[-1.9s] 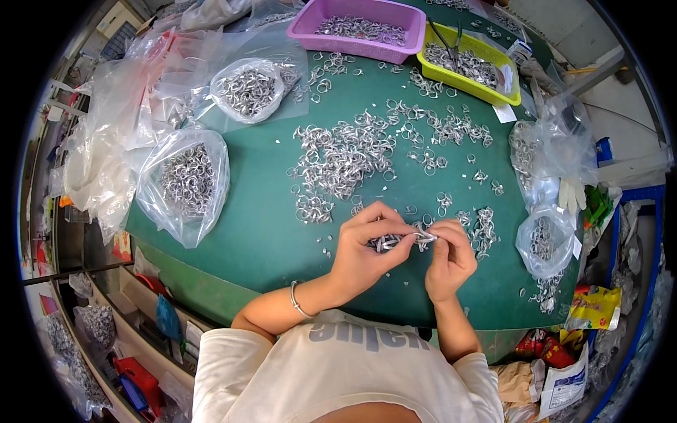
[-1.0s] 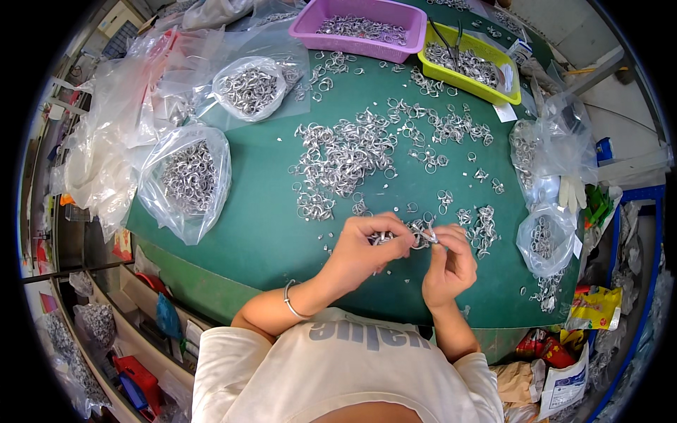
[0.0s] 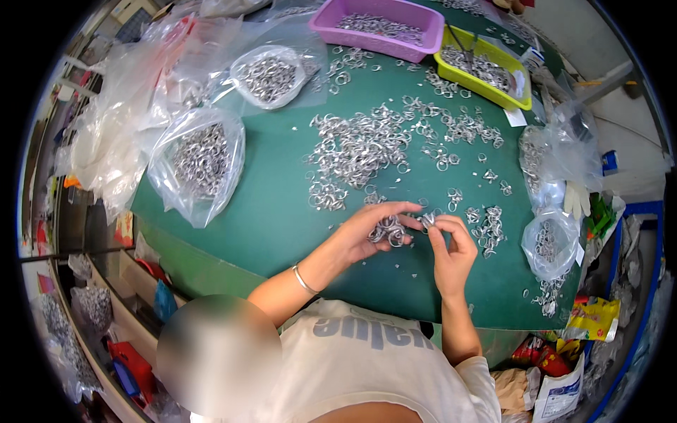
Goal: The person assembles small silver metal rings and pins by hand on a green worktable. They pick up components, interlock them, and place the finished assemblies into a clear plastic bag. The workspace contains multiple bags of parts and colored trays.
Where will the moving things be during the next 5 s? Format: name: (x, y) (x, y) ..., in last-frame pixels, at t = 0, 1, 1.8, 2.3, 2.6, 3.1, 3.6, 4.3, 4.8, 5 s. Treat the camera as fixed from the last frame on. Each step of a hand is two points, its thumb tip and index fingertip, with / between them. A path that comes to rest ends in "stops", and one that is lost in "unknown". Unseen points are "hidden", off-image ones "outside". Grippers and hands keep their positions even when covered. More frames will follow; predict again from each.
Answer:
small clear plastic bag of rings: (269, 77) (269, 77) (274, 70) (276, 80) (286, 84) (269, 76) (243, 67) (239, 78) stops
handful of silver rings: (387, 229) (262, 70) hidden hidden hidden hidden hidden hidden hidden hidden
left hand: (402, 207)/(414, 207) (287, 69)/(273, 54) (254, 74)/(250, 75) (255, 69)/(244, 73) (267, 54)/(262, 55) (236, 51)/(240, 42) (209, 42)/(210, 37) (320, 73)/(312, 53) (341, 89)/(345, 63) (333, 71)/(330, 60)
right hand: (428, 228)/(431, 225) (388, 236)/(386, 234) (305, 66)/(313, 77) (307, 72)/(319, 78) (316, 71)/(321, 68) (311, 56)/(311, 56) (280, 44)/(274, 39) (337, 81)/(333, 64) (346, 64)/(340, 51) (357, 83)/(350, 69)

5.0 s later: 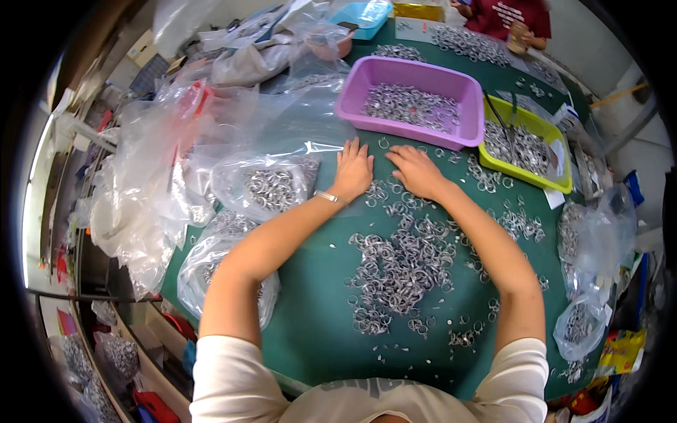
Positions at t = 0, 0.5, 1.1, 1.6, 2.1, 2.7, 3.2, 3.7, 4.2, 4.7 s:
large pile of silver rings: (400, 270) (400, 270) (400, 270) (400, 270) (401, 270) (403, 262) (414, 268) (422, 283) (418, 279) (430, 280)
left hand: (369, 159)/(365, 145) (399, 156)/(392, 141) (449, 207)/(454, 193) (448, 211)/(460, 204) (454, 239)/(467, 221) (373, 199)/(367, 179) (399, 226)/(404, 202) (429, 269)/(445, 253) (428, 252)/(443, 232) (434, 281)/(446, 261)
right hand: (397, 174)/(388, 156) (472, 191)/(479, 166) (464, 221)/(458, 204) (469, 217)/(463, 197) (469, 235)/(467, 216) (510, 222)/(516, 202) (492, 271)/(487, 257) (489, 277)/(483, 262) (459, 257)/(466, 255) (551, 373)/(553, 371)

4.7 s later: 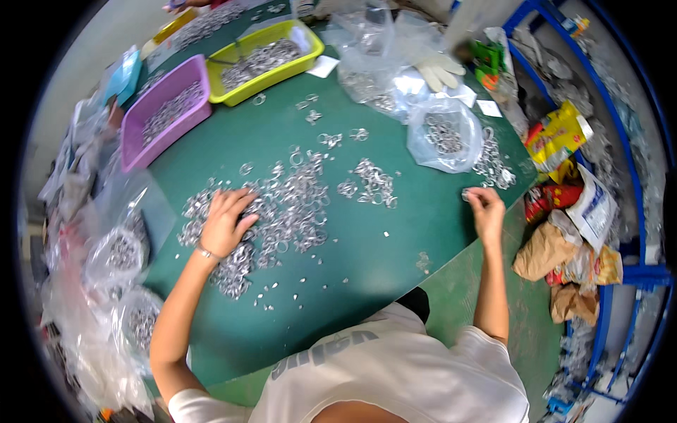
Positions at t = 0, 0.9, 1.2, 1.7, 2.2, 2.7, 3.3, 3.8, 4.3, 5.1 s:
large pile of silver rings: (264, 220) (265, 226) (269, 220) (272, 224) (274, 228) (275, 231) (264, 218) (260, 206) stops
left hand: (253, 218)/(251, 197) (200, 225)/(190, 213) (230, 228)/(218, 209) (212, 203)/(202, 190) (223, 197)/(227, 177) (245, 220)/(246, 194) (276, 273)/(255, 236) (261, 259)/(248, 232) outside (284, 279)/(280, 267)
right hand: (469, 196)/(470, 192) (326, 173)/(323, 156) (323, 183)/(317, 163) (303, 157)/(295, 152) (266, 124)/(262, 113) (283, 203)/(263, 185) (315, 255)/(295, 228) (329, 220)/(319, 202) (311, 226)/(309, 220) (286, 247)/(297, 242)

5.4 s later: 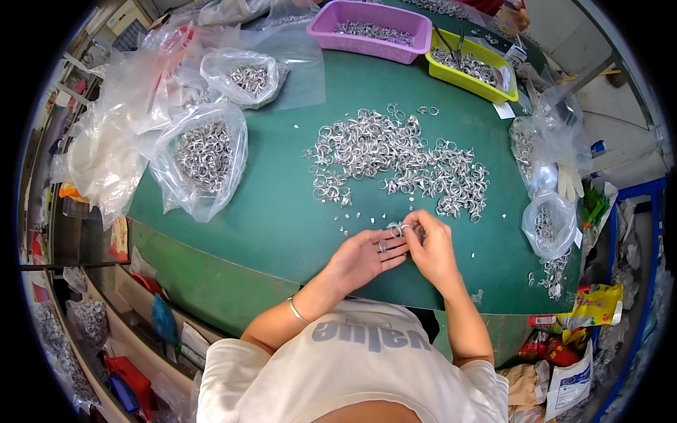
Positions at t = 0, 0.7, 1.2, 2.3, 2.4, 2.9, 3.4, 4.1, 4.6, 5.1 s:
handful of silver rings: (383, 246) (385, 234) (355, 261) hidden hidden hidden hidden (342, 245) (345, 256) (358, 263)
left hand: (381, 232)/(401, 232) (381, 220)/(400, 219) (359, 232)/(367, 252) (326, 225)/(330, 212) (325, 225)/(329, 212) (332, 230)/(340, 222) (340, 196)/(339, 189) (341, 221)/(354, 224) (350, 224)/(368, 231) (364, 236)/(384, 242)
right hand: (407, 227)/(408, 223) (420, 219)/(411, 215) (357, 211)/(353, 201) (344, 202)/(334, 181) (340, 199)/(331, 179) (421, 178)/(409, 174) (376, 194)/(374, 184) (360, 217)/(358, 211) (372, 227)/(369, 220) (389, 241)/(388, 232)

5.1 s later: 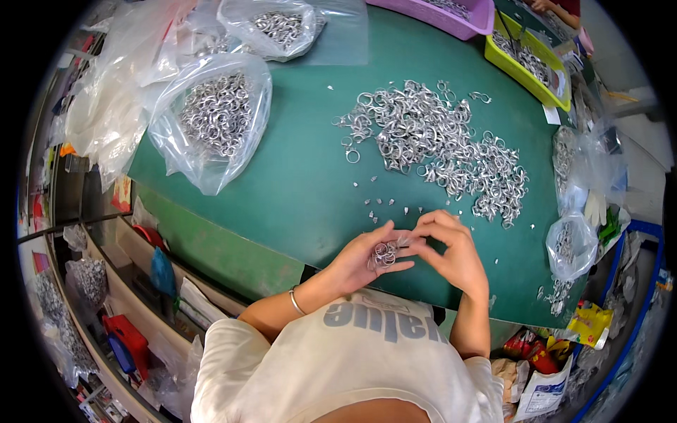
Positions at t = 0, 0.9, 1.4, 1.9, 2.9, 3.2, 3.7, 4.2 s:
handful of silver rings: (384, 254) (402, 258) (411, 255) (413, 246) (431, 233) (436, 230) (447, 229) hidden
small tangled clump of silver rings: hidden hidden (484, 209) (513, 239) (546, 210) stops
left hand: (396, 227)/(414, 234) (406, 247)/(436, 224) (425, 238)/(437, 239) (433, 227)/(434, 207) (473, 212)/(466, 222) (453, 230)/(449, 226) (458, 234)/(463, 226) (442, 224)/(445, 213)
right hand: (422, 236)/(422, 227) (451, 236)/(455, 230) (473, 222)/(489, 203) (523, 241)/(522, 238) (501, 235)/(507, 231) (499, 234)/(504, 232) (490, 237)/(496, 232) (494, 229)/(500, 228)

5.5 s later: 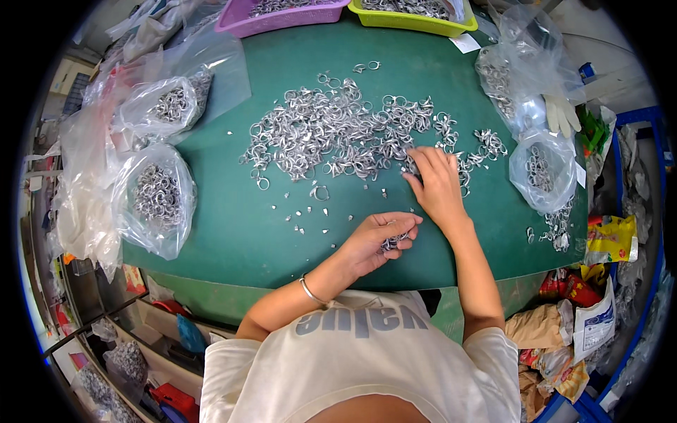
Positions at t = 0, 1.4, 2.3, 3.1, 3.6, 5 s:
handful of silver rings: (394, 242) (410, 216) (405, 245) (409, 224) (363, 204) hidden
small tangled clump of silver rings: (489, 144) (489, 144) (489, 144) (477, 165) (494, 173) (493, 173)
left hand: (405, 219)/(415, 221) (429, 215)/(435, 208) (419, 222)/(428, 224) (423, 206)/(432, 211) (355, 172)/(367, 173) (348, 181)/(358, 172)
right hand: (413, 175)/(415, 152) (465, 195)/(472, 192) (456, 172)/(466, 150) (447, 189)/(455, 171) (454, 176)/(457, 161) (451, 162)/(456, 156)

